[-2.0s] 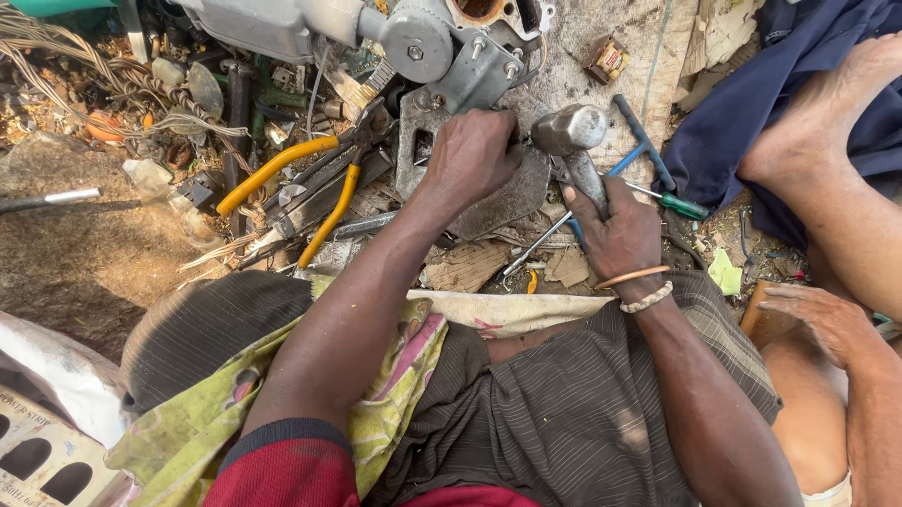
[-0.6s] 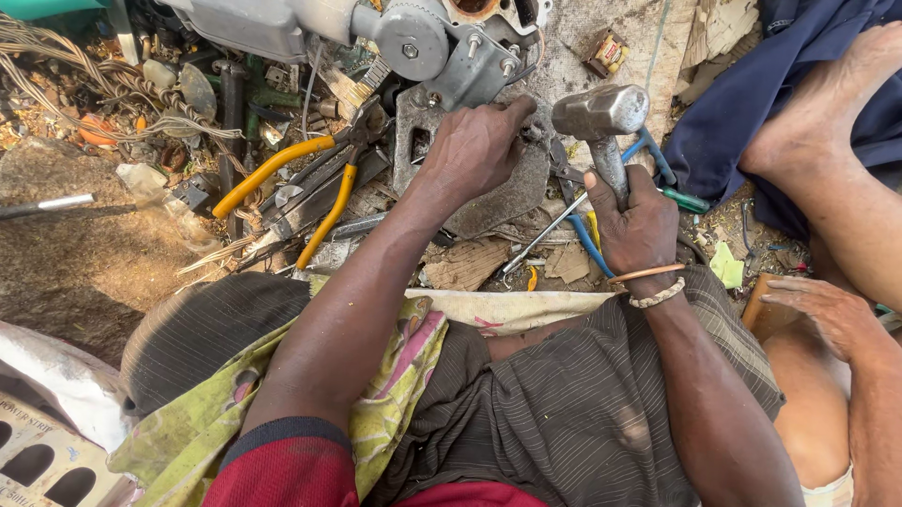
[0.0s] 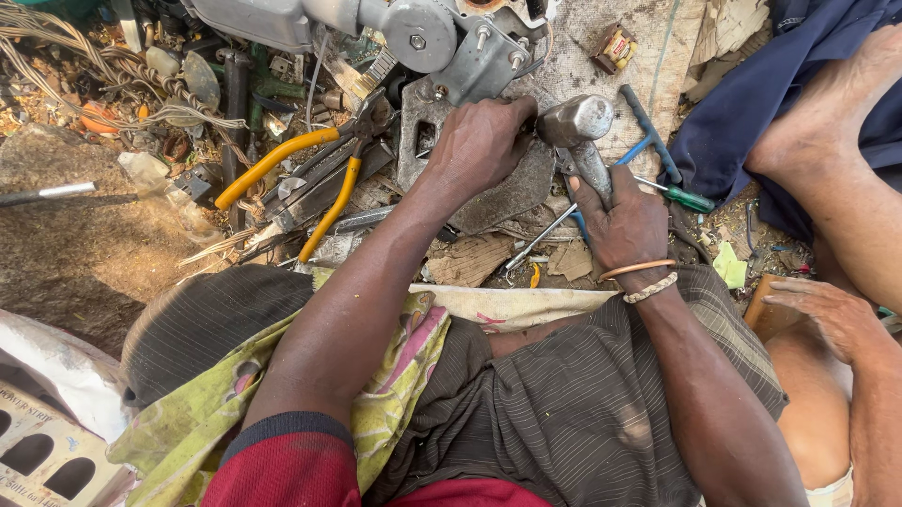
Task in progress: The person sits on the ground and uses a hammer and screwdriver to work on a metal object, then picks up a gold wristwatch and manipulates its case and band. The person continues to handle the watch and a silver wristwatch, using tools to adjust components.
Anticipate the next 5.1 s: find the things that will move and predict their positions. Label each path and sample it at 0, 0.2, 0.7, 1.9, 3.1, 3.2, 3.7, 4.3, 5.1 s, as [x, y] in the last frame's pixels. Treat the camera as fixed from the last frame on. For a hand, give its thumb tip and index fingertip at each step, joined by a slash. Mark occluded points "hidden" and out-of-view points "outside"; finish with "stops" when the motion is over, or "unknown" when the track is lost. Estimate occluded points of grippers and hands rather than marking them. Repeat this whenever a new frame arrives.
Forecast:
steel hammer: [582, 144] [606, 142] [594, 136] [604, 139] [710, 167] [583, 149] [746, 129] [638, 129] [619, 138]
left hand: [525, 137]/[523, 122] [517, 140]/[513, 122] [476, 138]/[478, 134] [519, 141]/[523, 114] [461, 146]/[461, 150] [460, 148]/[462, 150] [508, 134]/[503, 135] [495, 130]/[502, 134] [517, 142]/[527, 115]
right hand: [571, 183]/[603, 182] [596, 178]/[624, 180] [585, 178]/[609, 173] [589, 181]/[617, 203] [604, 190]/[622, 188] [581, 191]/[611, 190] [686, 167]/[697, 169] [607, 171]/[634, 175] [597, 182]/[625, 201]

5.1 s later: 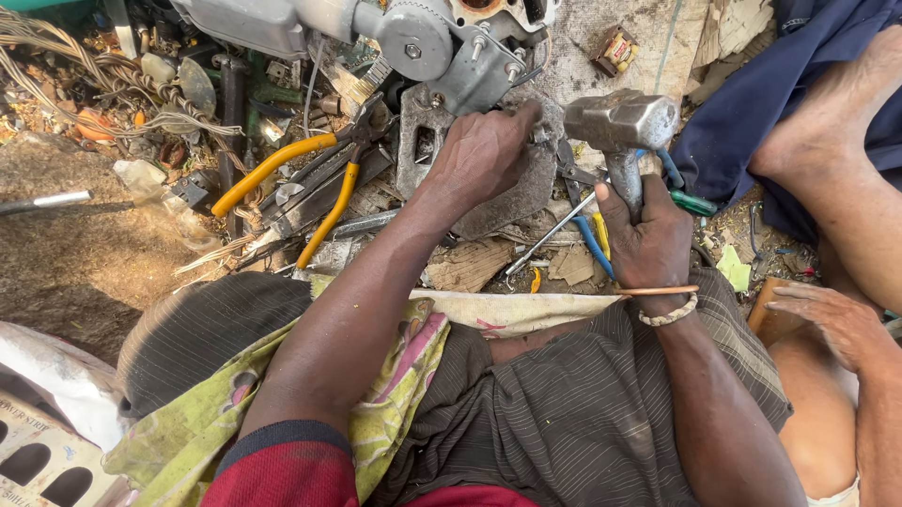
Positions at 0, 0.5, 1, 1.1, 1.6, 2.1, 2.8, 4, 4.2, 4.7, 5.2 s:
steel hammer: [620, 142] [573, 150] [783, 172] [577, 159] [662, 118] [604, 140] [747, 146] [619, 131] [601, 136] [709, 114] [619, 119]
left hand: [517, 146]/[527, 119] [522, 138]/[514, 129] [471, 147]/[473, 148] [472, 150]/[472, 151] [516, 143]/[520, 130] [531, 137]/[518, 134] [465, 150]/[461, 153] [519, 144]/[520, 133] [517, 142]/[521, 133] [509, 141]/[502, 141] [505, 144]/[502, 147]
right hand: [598, 187]/[626, 206] [571, 191]/[601, 196] [652, 190]/[666, 196] [586, 196]/[612, 201] [623, 161]/[636, 167] [582, 186]/[615, 208] [623, 190]/[626, 185] [591, 186]/[624, 206] [584, 188]/[615, 211] [661, 171]/[667, 183] [591, 177]/[611, 190]

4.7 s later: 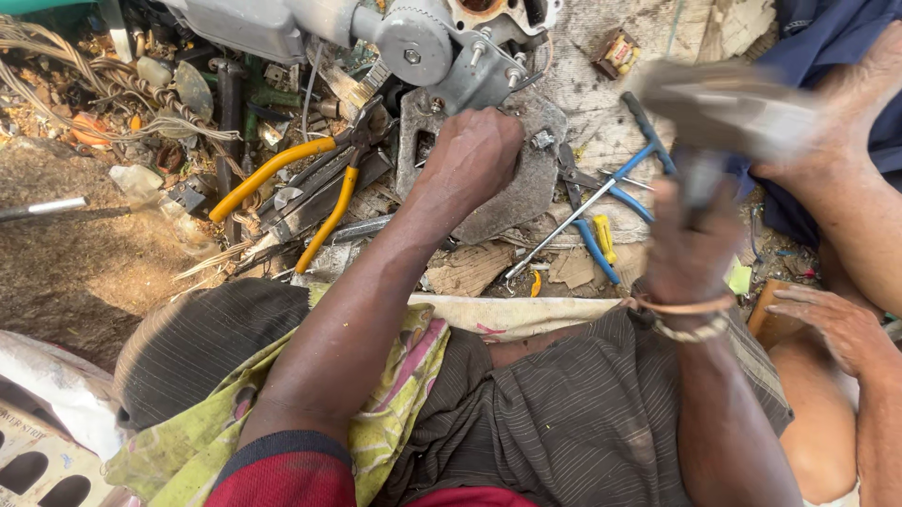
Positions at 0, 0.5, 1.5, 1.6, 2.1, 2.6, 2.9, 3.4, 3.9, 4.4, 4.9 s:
steel hammer: [716, 134] [608, 134] [641, 131] [632, 139] [588, 154] [624, 139] [603, 222] stops
small metal part: [543, 139] [543, 139] [544, 140] [542, 140] [553, 144] [564, 148] [588, 153] [605, 161] [617, 144] [614, 142] [604, 152]
small shiny metal fragment: hidden hidden hidden hidden hidden hidden hidden [589, 149] [605, 140] [461, 301] [290, 494]
left hand: [509, 144]/[502, 144] [505, 147]/[502, 150] [522, 148]/[545, 94] [519, 148]/[545, 93] [526, 146]/[544, 90] [556, 164]/[559, 146] [585, 173]/[591, 146] [590, 169]/[596, 145] [620, 163]/[622, 131] [494, 375]/[510, 346] outside/[290, 472]
right hand: [663, 176]/[668, 188] [591, 181]/[612, 194] [621, 179]/[626, 205] [609, 187]/[624, 212] [580, 198]/[606, 214] [609, 153]/[605, 179] [604, 159]/[616, 146] [620, 166]/[607, 151] [629, 158]/[616, 147] [627, 134]/[621, 126] [612, 150]/[606, 138]

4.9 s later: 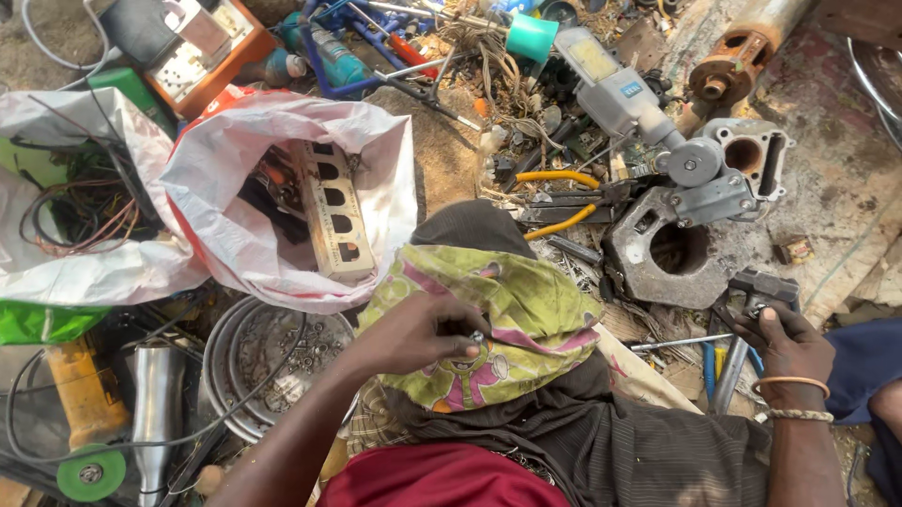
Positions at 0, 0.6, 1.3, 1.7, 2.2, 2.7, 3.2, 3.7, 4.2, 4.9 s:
steel hammer: [744, 331] [744, 331] [744, 331] [744, 331] [746, 312] [778, 304] [761, 295] [787, 294] [749, 291] [781, 297]
small metal part: [757, 306] [757, 301] [749, 287] [714, 274] [722, 268] stops
left hand: [471, 346]/[483, 325] [616, 121]/[621, 91] [710, 292]/[715, 269] [692, 287]/[698, 273] [693, 277]/[711, 266] [698, 276]/[700, 261] [698, 278]/[695, 267] [695, 280]/[693, 269] [697, 278]/[694, 267] [667, 272]/[674, 273]
right hand: [766, 305]/[762, 298] [766, 302]/[762, 295] [751, 303]/[745, 292] [741, 296]/[745, 289] [712, 333]/[740, 336] [750, 316]/[760, 323] [744, 319]/[756, 320] [752, 309]/[764, 318] [738, 312]/[755, 319] [749, 312]/[764, 319]

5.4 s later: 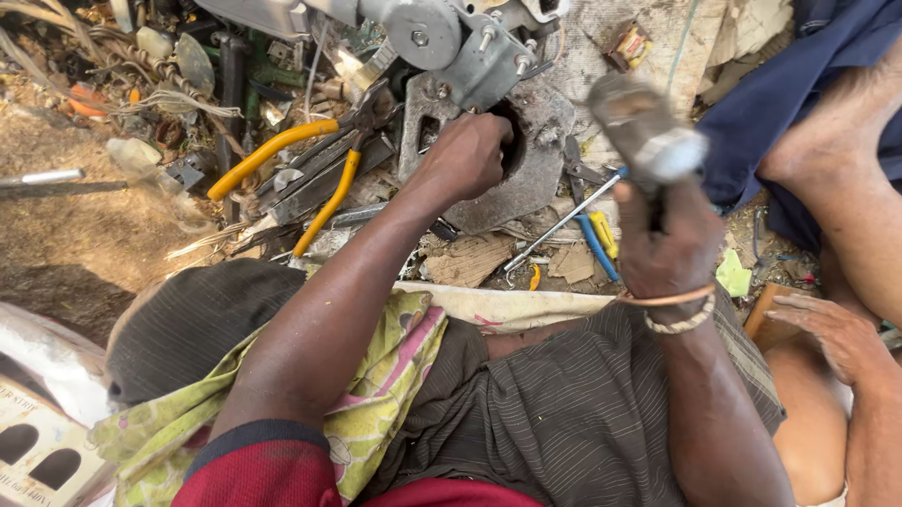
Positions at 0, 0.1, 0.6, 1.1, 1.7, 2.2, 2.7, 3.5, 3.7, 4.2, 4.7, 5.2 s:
steel hammer: [651, 145] [682, 147] [654, 128] [629, 138] [641, 134] [609, 168] [602, 187] stops
small metal part: [548, 135] [548, 135] [548, 129] [552, 127] [548, 122] [541, 219] hidden hidden hidden hidden hidden hidden
left hand: [488, 158]/[501, 158] [488, 154]/[499, 153] [524, 144]/[515, 144] [542, 141]/[536, 120] [541, 137]/[549, 116] [515, 239]/[530, 189] outside [217, 368]/[236, 350] [216, 357]/[236, 338] [299, 452]/[303, 418] [346, 477]/[345, 460] outside/[360, 503]
right hand: [618, 185]/[644, 175] [621, 186]/[643, 176] [629, 157]/[640, 158] [609, 169]/[623, 164] [618, 148]/[624, 162] [598, 173]/[625, 153] [595, 174]/[621, 153] [527, 182]/[531, 162] [477, 241]/[481, 218] [297, 325]/[302, 274] [539, 446]/[542, 416] [545, 494]/[539, 461]

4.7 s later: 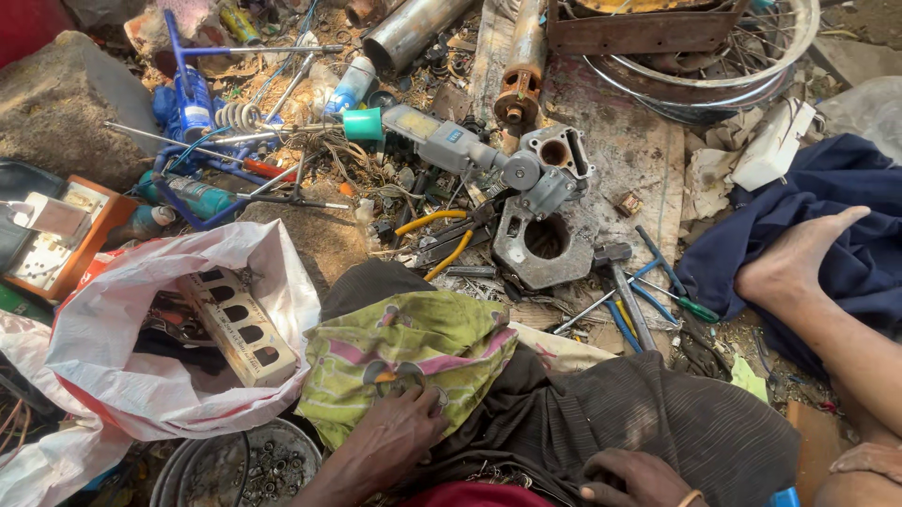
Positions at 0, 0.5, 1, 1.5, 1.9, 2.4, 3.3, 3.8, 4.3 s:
gold wristwatch with metal band: hidden hidden hidden hidden hidden hidden [499, 186] [602, 256] [599, 275]
left hand: [427, 439]/[427, 429] [439, 468]/[433, 467] [501, 461]/[485, 450] [508, 437]/[494, 425] [491, 271]/[484, 276] [494, 199]/[480, 189] [511, 191]/[511, 172] [589, 245]/[584, 232] [580, 277]/[584, 253]
right hand: [584, 481]/[586, 468] [590, 480]/[584, 459] [726, 237]/[716, 225] [710, 218]/[699, 212] [780, 343]/[741, 328] [627, 261]/[626, 260] [599, 267]/[603, 261] [621, 279]/[594, 261] [615, 287]/[609, 262]

